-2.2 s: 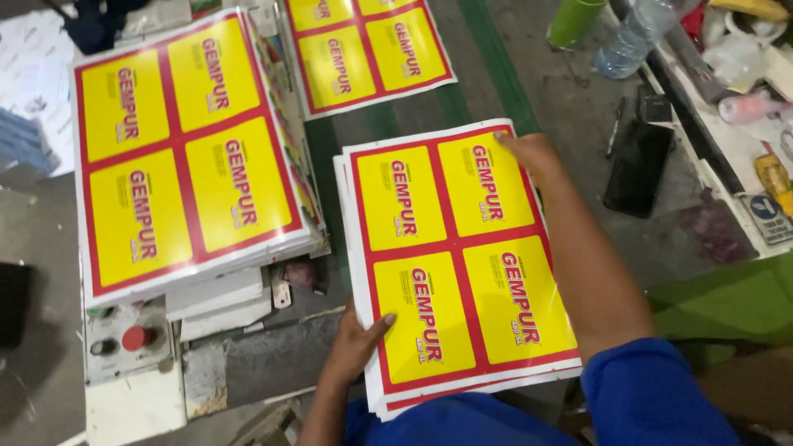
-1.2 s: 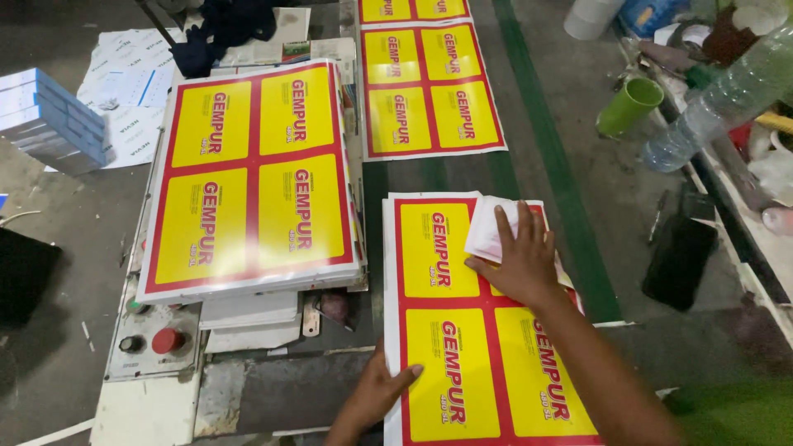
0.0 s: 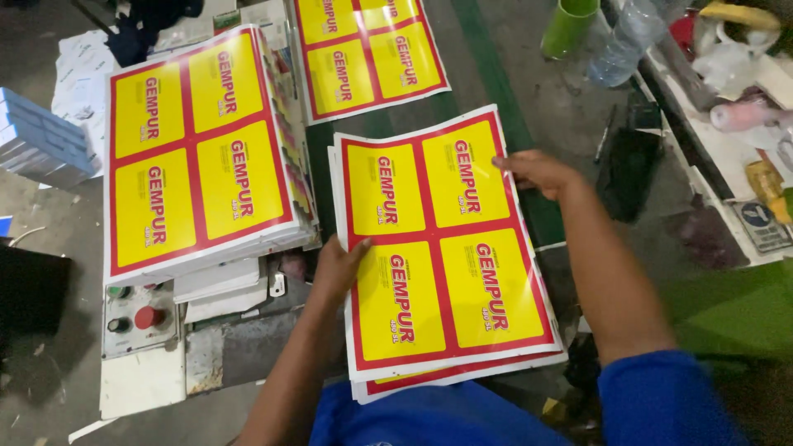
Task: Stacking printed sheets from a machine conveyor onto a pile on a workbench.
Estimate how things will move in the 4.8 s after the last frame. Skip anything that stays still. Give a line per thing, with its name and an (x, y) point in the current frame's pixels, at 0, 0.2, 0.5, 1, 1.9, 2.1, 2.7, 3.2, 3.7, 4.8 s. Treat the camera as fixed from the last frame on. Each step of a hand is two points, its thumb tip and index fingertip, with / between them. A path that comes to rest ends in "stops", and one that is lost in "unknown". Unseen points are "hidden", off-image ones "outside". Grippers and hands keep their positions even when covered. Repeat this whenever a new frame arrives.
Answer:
stack of yellow and red printed sheets: (436, 242) (437, 240) (439, 248) (446, 214) (433, 228) (433, 233) (449, 187) (459, 146) (451, 146) (453, 132)
left hand: (369, 239)/(361, 237) (368, 238)/(362, 235) (385, 235)/(378, 237) (370, 220)/(368, 223) (384, 226)/(381, 226) (392, 231)/(385, 231) (365, 221)/(366, 210) (366, 255)/(346, 215) (342, 214)/(323, 182) (347, 193)/(317, 161)
right hand: (497, 161)/(494, 162) (491, 182)/(493, 165) (468, 202)/(479, 177) (518, 157)/(510, 151) (472, 181)/(485, 167) (458, 188)/(470, 170) (554, 153)/(563, 125) (568, 180)/(596, 130) (546, 179)/(557, 132) (526, 153)/(539, 122)

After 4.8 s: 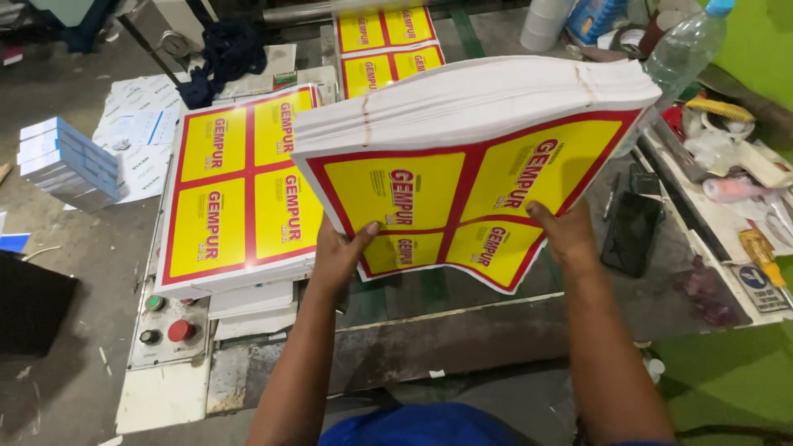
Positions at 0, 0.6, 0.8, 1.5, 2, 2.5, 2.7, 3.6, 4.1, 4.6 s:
stack of yellow and red printed sheets: (468, 180) (464, 182) (465, 181) (462, 185) (451, 186) (333, 220) (263, 179) (221, 166) (226, 163) (220, 173)
left hand: (377, 222)/(351, 195) (376, 232)/(357, 205) (374, 232)/(355, 209) (374, 230)/(356, 207) (372, 227)/(364, 214) (298, 220)/(293, 218) (206, 174)/(211, 180) (182, 174)/(175, 179) (204, 187)/(176, 175) (291, 276)/(272, 251)
right hand: (529, 202)/(540, 178) (536, 211)/(546, 187) (536, 208)/(540, 193) (529, 225)/(530, 210) (529, 227)/(534, 211) (488, 204)/(484, 191) (373, 157)/(374, 150) (297, 152)/(316, 151) (301, 154)/(321, 155) (313, 146)/(335, 128)

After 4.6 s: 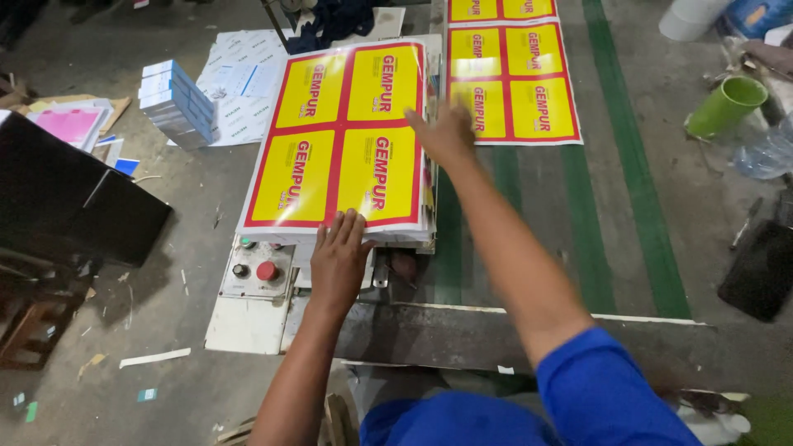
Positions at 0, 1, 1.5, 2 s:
stack of yellow and red printed sheets: (342, 131) (305, 146) stops
single yellow and red printed sheet: (342, 126) (386, 181) (524, 204) (543, 256)
left hand: (374, 244)/(361, 217) (437, 297)/(441, 273) (254, 255)/(239, 248) (239, 266)/(220, 274)
right hand: (416, 118)/(441, 103) (460, 268)/(455, 259) (616, 314)/(617, 300) (638, 362)/(636, 355)

